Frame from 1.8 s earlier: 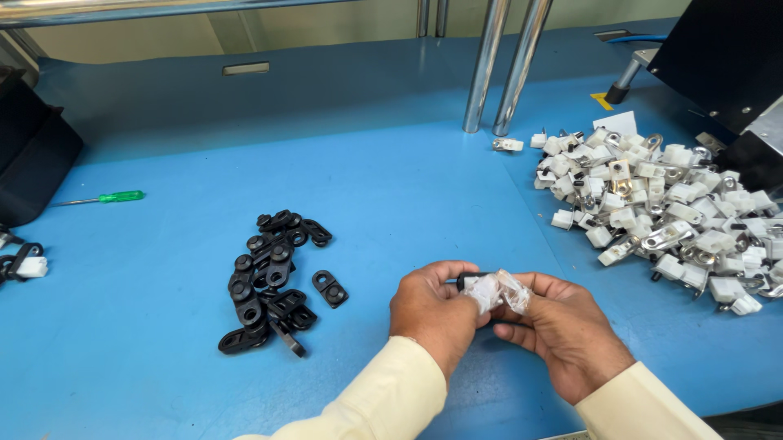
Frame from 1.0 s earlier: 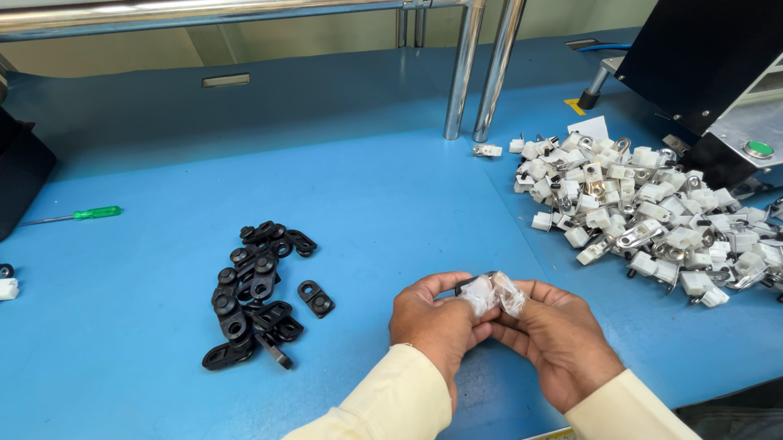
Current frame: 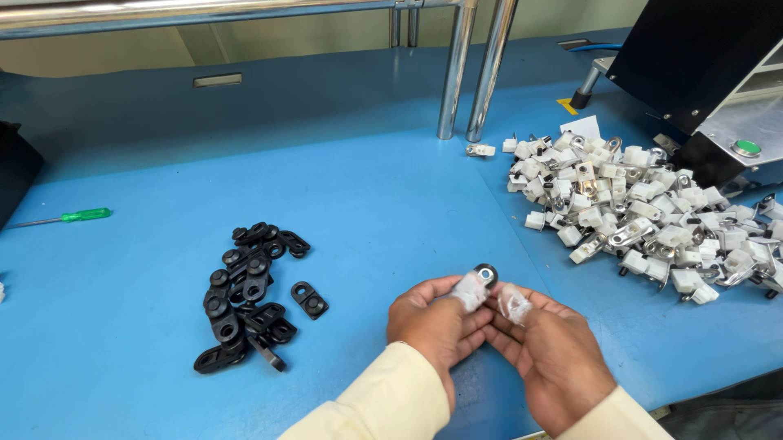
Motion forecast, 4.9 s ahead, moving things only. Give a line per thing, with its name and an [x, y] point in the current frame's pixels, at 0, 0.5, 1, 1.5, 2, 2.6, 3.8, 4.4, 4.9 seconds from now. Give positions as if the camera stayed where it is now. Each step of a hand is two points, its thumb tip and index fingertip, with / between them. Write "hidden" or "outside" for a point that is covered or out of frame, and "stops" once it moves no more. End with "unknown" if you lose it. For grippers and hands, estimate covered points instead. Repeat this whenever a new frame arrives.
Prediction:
black cover with white and metal clip fitted: [478, 281] [481, 285] [489, 290] [475, 294] [471, 297] [450, 295] [158, 268] outside outside
left hand: [477, 282]/[472, 282] [472, 294]/[473, 287] [501, 313]/[474, 267] [469, 288]/[465, 276] [465, 282]/[461, 283] [444, 283]/[442, 286] [160, 298]/[145, 267] outside [254, 299]/[262, 271]
right hand: [510, 291]/[491, 294] [506, 298]/[492, 295] [519, 291]/[501, 284] [518, 265]/[490, 286] [503, 268]/[481, 290] [484, 309]/[477, 284] [417, 315]/[412, 317] [424, 329]/[417, 323] [334, 310]/[322, 280]

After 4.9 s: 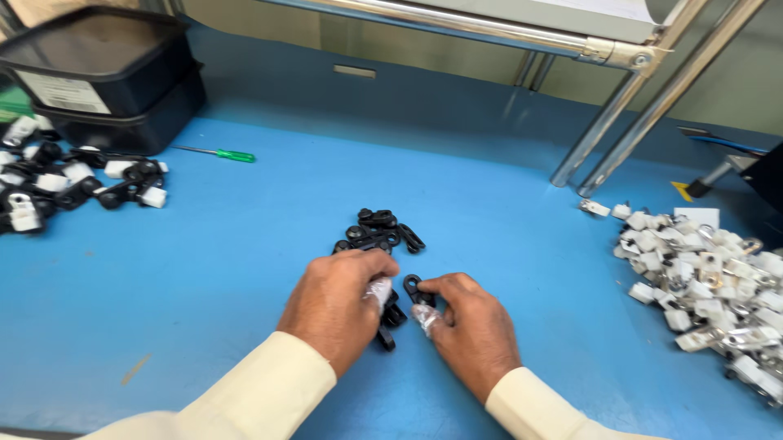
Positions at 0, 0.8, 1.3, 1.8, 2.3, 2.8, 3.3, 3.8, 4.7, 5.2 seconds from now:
black rubber cover: [418, 292] [500, 353] [503, 354] [498, 352] [503, 352] [532, 355] [531, 367] [527, 359] [529, 361] [523, 355]
white plastic and metal clip: [595, 208] [582, 203] [562, 271] [542, 279] [539, 307] [546, 329] [536, 346] [529, 350] [530, 344] [538, 343]
left hand: [383, 285]/[396, 262] [477, 349]/[481, 334] [490, 343]/[477, 333] [479, 350]/[477, 338] [482, 343]/[475, 341] [502, 341]/[497, 347] [505, 347]/[502, 347] [506, 340]/[507, 341] [503, 355]/[505, 336] [519, 361]/[506, 351]
right hand: [429, 318]/[424, 286] [586, 209]/[578, 190] [568, 273]/[550, 258] [539, 284]/[534, 258] [529, 316]/[530, 285] [544, 341]/[538, 313] [531, 359]/[538, 327] [531, 369]/[521, 329] [542, 356]/[522, 331] [529, 355]/[517, 332]

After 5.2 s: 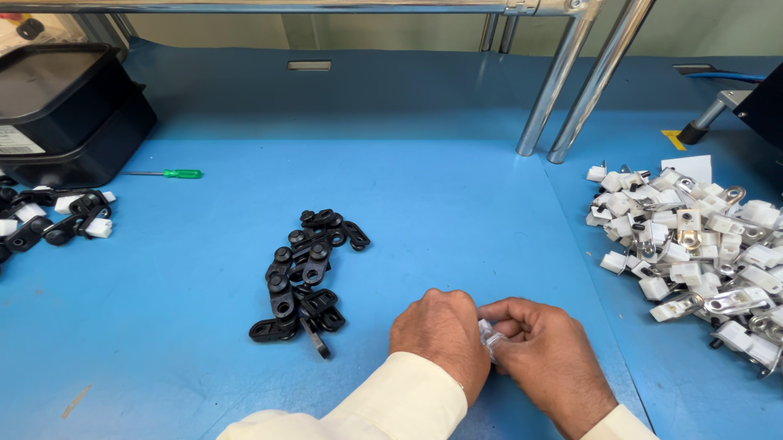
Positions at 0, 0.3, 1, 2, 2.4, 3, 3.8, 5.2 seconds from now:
black rubber cover: [474, 344] [470, 341] [462, 334] [456, 342] [448, 337] [438, 324] [453, 327] [458, 332]
white plastic and metal clip: [485, 330] [480, 333] [475, 334] [459, 335] [455, 333] [439, 320] [455, 329] [458, 334]
left hand: [472, 350]/[460, 340] [467, 349]/[455, 343] [463, 359]/[455, 343] [466, 365]/[463, 316] [447, 365]/[450, 321] [443, 342]/[438, 301] [438, 365]/[452, 312] [453, 359]/[451, 317]
right hand: [487, 341]/[478, 317] [489, 339]/[480, 326] [489, 317]/[479, 324] [477, 331]/[474, 345] [478, 329]/[463, 339] [487, 332]/[474, 334] [477, 335]/[464, 340] [494, 324]/[470, 339]

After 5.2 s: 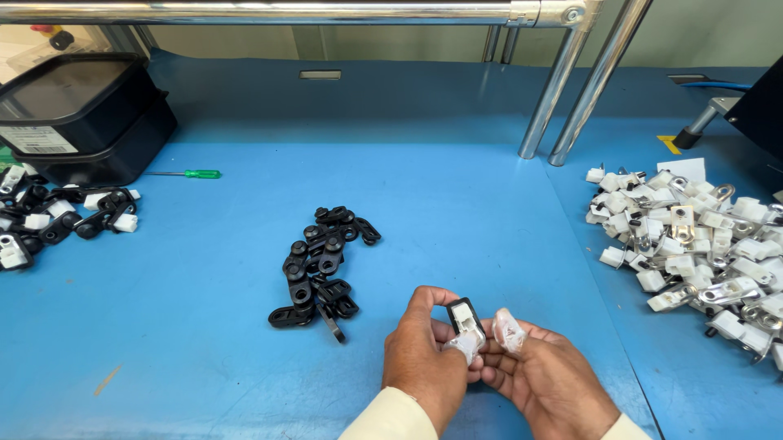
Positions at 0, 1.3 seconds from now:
black rubber cover: [465, 320] [486, 334]
white plastic and metal clip: [465, 321] [486, 328]
left hand: [461, 345]/[458, 306] [469, 318]/[477, 321]
right hand: [499, 315]/[476, 330] [512, 318]/[497, 329]

